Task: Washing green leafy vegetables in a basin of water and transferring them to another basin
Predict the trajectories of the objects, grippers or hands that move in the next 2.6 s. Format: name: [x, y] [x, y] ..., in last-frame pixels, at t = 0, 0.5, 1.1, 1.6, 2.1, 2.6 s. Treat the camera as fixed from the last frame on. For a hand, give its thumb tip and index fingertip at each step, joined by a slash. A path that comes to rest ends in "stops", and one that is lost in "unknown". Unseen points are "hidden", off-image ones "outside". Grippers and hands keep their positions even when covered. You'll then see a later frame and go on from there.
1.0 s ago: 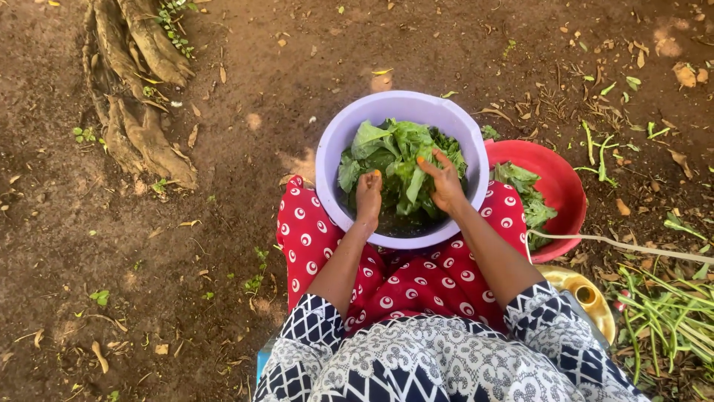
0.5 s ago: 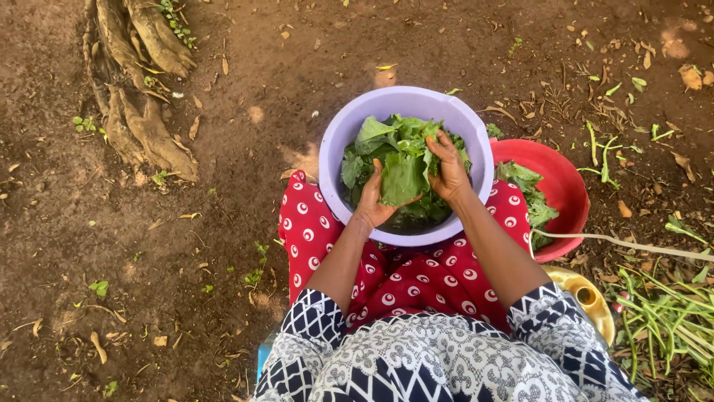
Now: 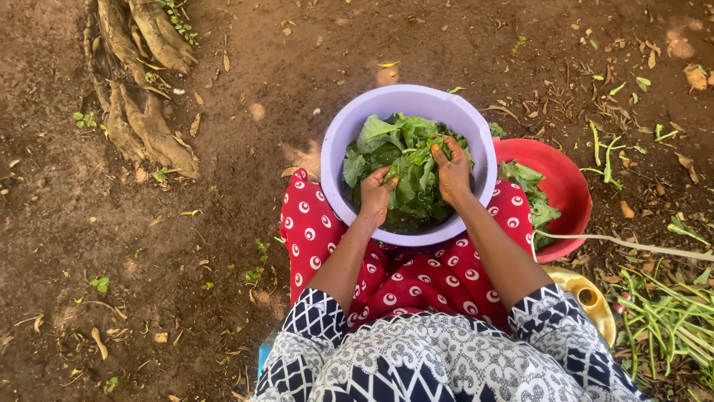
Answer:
left hand: [396, 178]/[394, 166] [356, 161]/[384, 170] [355, 166]/[355, 168] [352, 167]/[350, 167] [354, 167]/[357, 169] [389, 166]/[389, 166]
right hand: [434, 144]/[440, 139] [384, 177]/[391, 155] [392, 227]/[386, 219] [396, 153]/[400, 158] [406, 138]/[400, 155] [401, 152]/[420, 151]

